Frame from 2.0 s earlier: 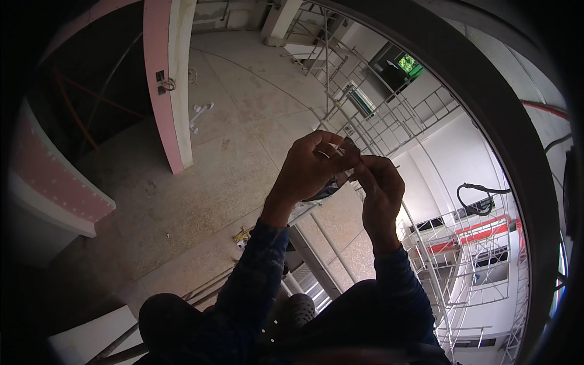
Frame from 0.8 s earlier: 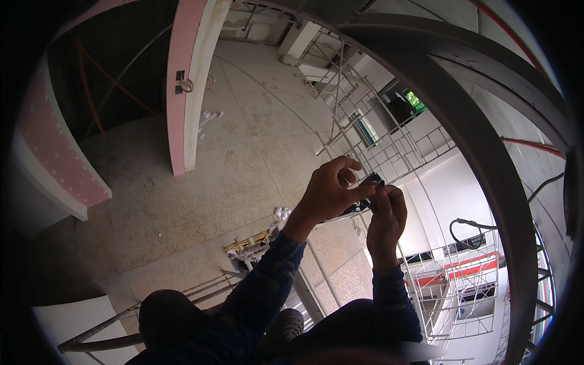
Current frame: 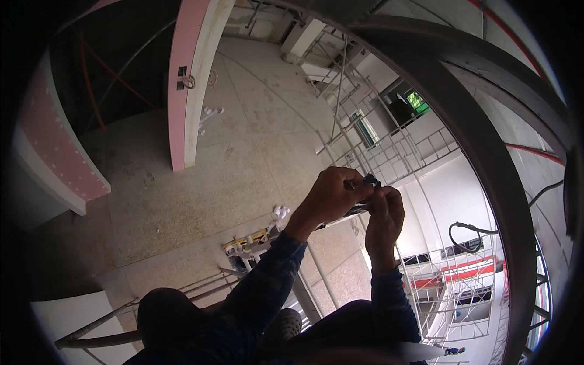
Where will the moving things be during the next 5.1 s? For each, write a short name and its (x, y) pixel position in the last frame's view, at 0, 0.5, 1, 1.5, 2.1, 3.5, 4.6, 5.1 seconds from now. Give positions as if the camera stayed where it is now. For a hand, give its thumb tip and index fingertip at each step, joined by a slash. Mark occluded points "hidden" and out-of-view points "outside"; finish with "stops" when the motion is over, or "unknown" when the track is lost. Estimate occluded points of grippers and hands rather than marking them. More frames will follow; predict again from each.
strip of silver foil tape: (360, 204) (362, 198) (365, 193) (355, 202) (353, 205) (344, 209) (347, 209) (369, 181)
left hand: (372, 191)/(363, 189) (369, 181)/(355, 168) (374, 189)/(370, 181) (368, 187)/(366, 184) (364, 186)/(364, 185) (362, 194)/(363, 188) (361, 197)/(360, 191) (369, 197)/(367, 191)
right hand: (380, 194)/(378, 192) (379, 190)/(375, 189) (376, 192)/(374, 188) (371, 193)/(372, 188) (369, 195)/(373, 188) (365, 196)/(371, 191) (368, 200)/(371, 195) (374, 199)/(377, 195)

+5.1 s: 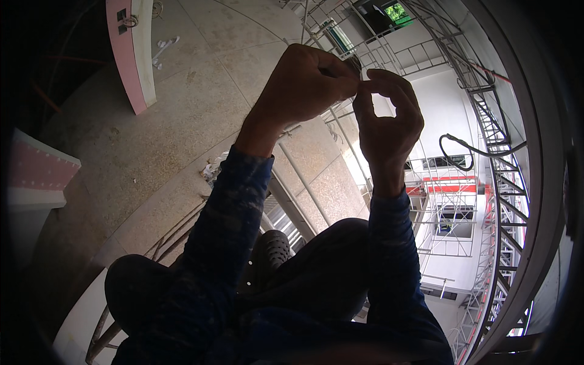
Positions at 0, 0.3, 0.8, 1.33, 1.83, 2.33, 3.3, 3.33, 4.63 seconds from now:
strip of silver foil tape: (352, 68) (355, 70) (354, 71) (357, 74) (326, 115) (320, 112) (328, 113) (327, 114) (318, 116)
left hand: (354, 88)/(350, 81) (355, 88)/(351, 83) (353, 89)/(348, 86) (357, 91)/(350, 88) (355, 88)/(351, 80) (357, 85)/(359, 65) (361, 93)/(349, 85) (361, 92)/(349, 85) (358, 95)/(350, 94)
right hand: (361, 90)/(365, 84) (363, 90)/(364, 86) (362, 90)/(361, 82) (365, 91)/(365, 86) (366, 89)/(366, 77) (355, 93)/(361, 79) (358, 99)/(365, 89) (358, 100)/(365, 90) (362, 101)/(362, 98)

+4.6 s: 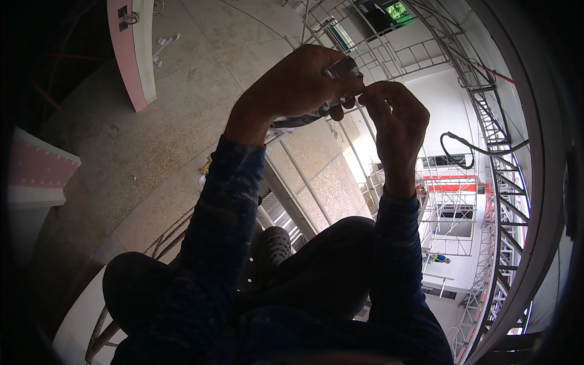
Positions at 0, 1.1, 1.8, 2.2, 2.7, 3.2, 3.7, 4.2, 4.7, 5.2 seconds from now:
strip of silver foil tape: (321, 109) (316, 115) (315, 115) (313, 114) (295, 122) (297, 121) (304, 116) (364, 70) (322, 120) (370, 72)
left hand: (362, 89)/(354, 89) (362, 96)/(355, 93) (359, 93)/(353, 92) (359, 94)/(352, 90) (356, 100)/(348, 95) (356, 102)/(349, 96) (355, 103)/(352, 88) (363, 97)/(355, 82) (361, 99)/(358, 90) (366, 95)/(360, 90)
right hand: (365, 95)/(365, 93) (364, 99)/(364, 97) (363, 99)/(362, 96) (362, 100)/(361, 97) (356, 105)/(355, 103) (359, 108)/(354, 106) (369, 105)/(356, 107) (382, 96)/(369, 97) (376, 95)/(371, 93) (375, 94)/(375, 92)

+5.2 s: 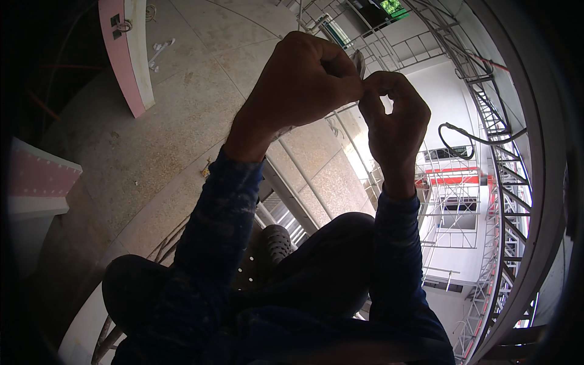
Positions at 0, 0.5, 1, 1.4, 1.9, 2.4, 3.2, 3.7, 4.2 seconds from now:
strip of silver foil tape: (358, 64) (362, 64) (369, 64) (367, 66) (319, 115) (361, 69) (361, 70) (360, 74) (367, 77)
left hand: (355, 87)/(349, 83) (357, 84)/(353, 80) (359, 86)/(356, 85) (359, 84)/(352, 85) (361, 88)/(357, 85) (351, 88)/(352, 86) (347, 91)/(350, 91) (350, 100)/(350, 94) (354, 104)/(354, 98)
right hand: (364, 86)/(365, 84) (365, 86)/(369, 84) (370, 88)/(371, 84) (369, 88)/(369, 84) (368, 90)/(367, 85) (362, 90)/(362, 86) (360, 97)/(363, 92) (360, 102)/(364, 99) (365, 102)/(367, 99)

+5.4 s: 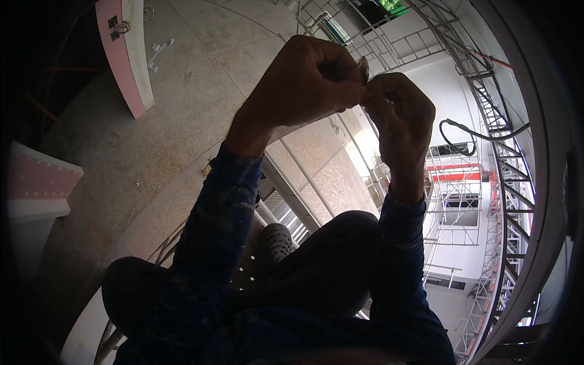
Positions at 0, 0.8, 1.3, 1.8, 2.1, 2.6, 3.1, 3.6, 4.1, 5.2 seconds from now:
strip of silver foil tape: (362, 69) (319, 112) (318, 112) (314, 114) (314, 116) (314, 113) (319, 113) (319, 112) (321, 110) (336, 92)
left hand: (357, 94)/(352, 90) (346, 85)/(346, 87) (348, 85)/(351, 85) (353, 83)/(348, 79) (353, 83)/(349, 81) (347, 81)/(343, 79) (349, 83)/(344, 81) (350, 81)/(343, 78) (354, 80)/(343, 80) (341, 67)/(339, 69)
right hand: (367, 97)/(366, 95) (360, 89)/(358, 90) (367, 88)/(361, 89) (358, 87)/(359, 89) (360, 87)/(359, 89) (358, 84)/(357, 83) (368, 87)/(358, 90) (363, 88)/(356, 90) (362, 77)/(354, 81) (363, 73)/(359, 66)

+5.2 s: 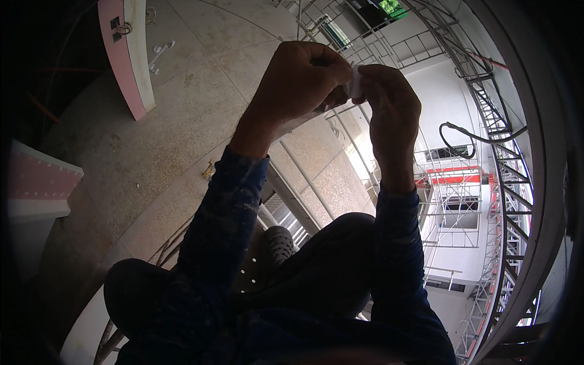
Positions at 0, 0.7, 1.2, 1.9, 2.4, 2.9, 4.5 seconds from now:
strip of silver foil tape: (339, 97) (337, 84) (339, 91) (340, 96) (343, 92) (335, 94) (320, 160)
left hand: (344, 73)/(343, 74) (334, 58)/(336, 71) (347, 58)/(351, 66) (351, 58)/(347, 35) (356, 52)/(356, 44) (350, 52)/(343, 40) unknown
right hand: (366, 79)/(362, 72) (336, 90)/(357, 69) (355, 78)/(366, 64) (367, 71)/(372, 68) (365, 74)/(368, 69) (363, 78)/(365, 72) (407, 82)/(400, 78)

